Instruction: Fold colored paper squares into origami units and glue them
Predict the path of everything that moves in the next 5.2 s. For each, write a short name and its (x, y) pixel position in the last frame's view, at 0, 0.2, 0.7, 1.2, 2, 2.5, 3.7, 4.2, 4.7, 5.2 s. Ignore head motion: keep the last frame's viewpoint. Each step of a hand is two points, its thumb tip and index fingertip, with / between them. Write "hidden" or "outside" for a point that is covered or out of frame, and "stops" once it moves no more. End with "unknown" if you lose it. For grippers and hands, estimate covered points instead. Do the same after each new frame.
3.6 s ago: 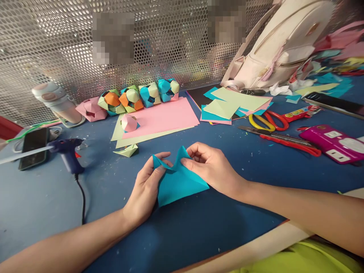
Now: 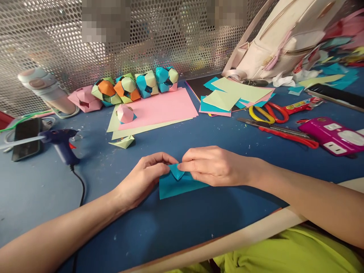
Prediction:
turquoise origami paper: (179, 181) (180, 183) (176, 185) (178, 184) (177, 193) (178, 184) (179, 171) (180, 178) (184, 190) (185, 183)
left hand: (175, 168)/(179, 167) (180, 172)/(178, 168) (178, 170)/(174, 169) (175, 169)/(174, 169) (174, 179)/(176, 181) (174, 172)/(171, 177) (172, 164)/(164, 164) (176, 166)/(165, 167) (178, 174)/(173, 173) (176, 165)/(179, 169)
right hand: (190, 171)/(181, 174) (190, 172)/(182, 174) (186, 175)/(177, 174) (181, 166)/(183, 172) (181, 175)/(183, 182) (184, 162)/(182, 170) (182, 156)/(186, 160) (182, 161)/(178, 165) (172, 166)/(173, 167) (179, 159)/(177, 160)

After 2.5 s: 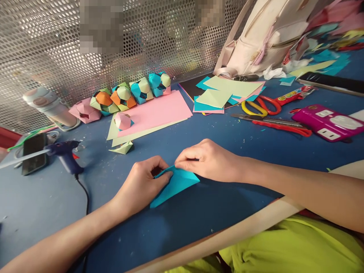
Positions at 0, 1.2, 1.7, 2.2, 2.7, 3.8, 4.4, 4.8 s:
turquoise origami paper: (175, 184) (174, 171) (176, 178) (181, 189) (182, 182) (173, 176) (173, 174) (175, 178)
left hand: (171, 172)/(168, 177) (168, 165)/(161, 166) (172, 167)/(162, 169) (175, 174)/(170, 174) (171, 166)/(176, 169) (169, 166)/(166, 170) (168, 161)/(161, 163) (170, 165)/(161, 167)
right hand: (178, 162)/(178, 170) (176, 157)/(179, 160) (176, 161)/(173, 165) (167, 166)/(169, 168) (173, 159)/(172, 160) (172, 159)/(172, 153) (176, 158)/(174, 162) (180, 160)/(170, 166)

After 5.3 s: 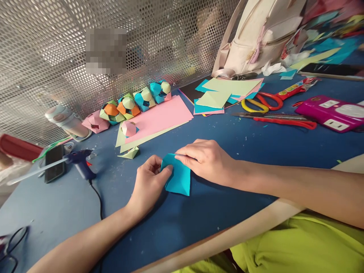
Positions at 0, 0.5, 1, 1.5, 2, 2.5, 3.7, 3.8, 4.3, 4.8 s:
turquoise origami paper: (177, 174) (177, 176) (176, 177) (178, 178) (180, 179) (182, 182) (182, 180) (182, 178) (185, 186) (180, 172)
left hand: (173, 166)/(164, 172) (170, 166)/(164, 170) (170, 165)/(165, 170) (172, 167)/(167, 172) (173, 168)/(168, 173) (175, 169)/(169, 174) (175, 169)/(167, 174) (174, 168)/(167, 173) (178, 172)/(173, 175) (173, 166)/(169, 168)
right hand: (177, 156)/(178, 159) (184, 158)/(177, 166) (176, 158)/(179, 165) (167, 166)/(174, 165) (174, 164)/(177, 166) (175, 162)/(181, 167) (176, 168)/(182, 167) (180, 165)/(186, 169) (176, 167)/(178, 171) (174, 171)/(173, 161)

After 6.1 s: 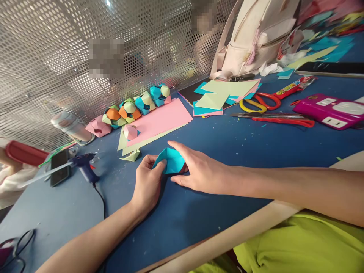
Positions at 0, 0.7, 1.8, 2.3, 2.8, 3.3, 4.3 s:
turquoise origami paper: (171, 161) (174, 170) (172, 173) (175, 176) (176, 176) (175, 170) (176, 171)
left hand: (167, 159)/(161, 163) (180, 166)/(174, 166) (177, 169)/(172, 168) (179, 169)/(172, 172) (179, 167)/(176, 172) (176, 164)/(172, 168) (175, 166)/(177, 166)
right hand: (173, 178)/(167, 142) (177, 159)/(177, 159) (173, 170)/(167, 169) (172, 169)/(170, 169) (173, 166)/(175, 169) (172, 157)/(169, 164) (177, 158)/(178, 164)

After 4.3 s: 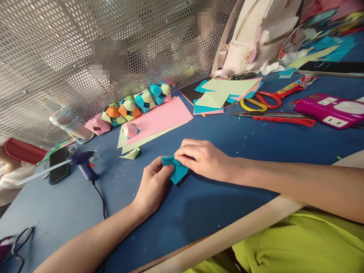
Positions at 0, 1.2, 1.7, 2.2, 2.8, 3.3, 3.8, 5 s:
left hand: (175, 165)/(177, 164) (165, 160)/(173, 158) (166, 161)/(174, 156) unknown
right hand: (178, 156)/(178, 162) (178, 158)/(180, 163) (179, 158)/(181, 162) (179, 158)/(180, 162) (178, 161)/(179, 157) (181, 153)/(183, 160) (181, 151)/(185, 158) (182, 155)/(186, 164)

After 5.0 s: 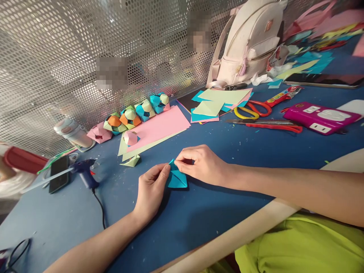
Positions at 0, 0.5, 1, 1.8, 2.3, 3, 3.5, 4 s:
left hand: (170, 167)/(174, 168) (170, 167)/(174, 169) (176, 172)/(179, 168) (172, 167)/(171, 167) (175, 170)/(175, 172) stops
right hand: (180, 161)/(184, 170) (175, 162)/(174, 168) (177, 161)/(180, 171) (178, 170)/(190, 172) (175, 165)/(180, 170) (172, 170)/(178, 172) (174, 169)/(181, 171) (178, 169)/(181, 174)

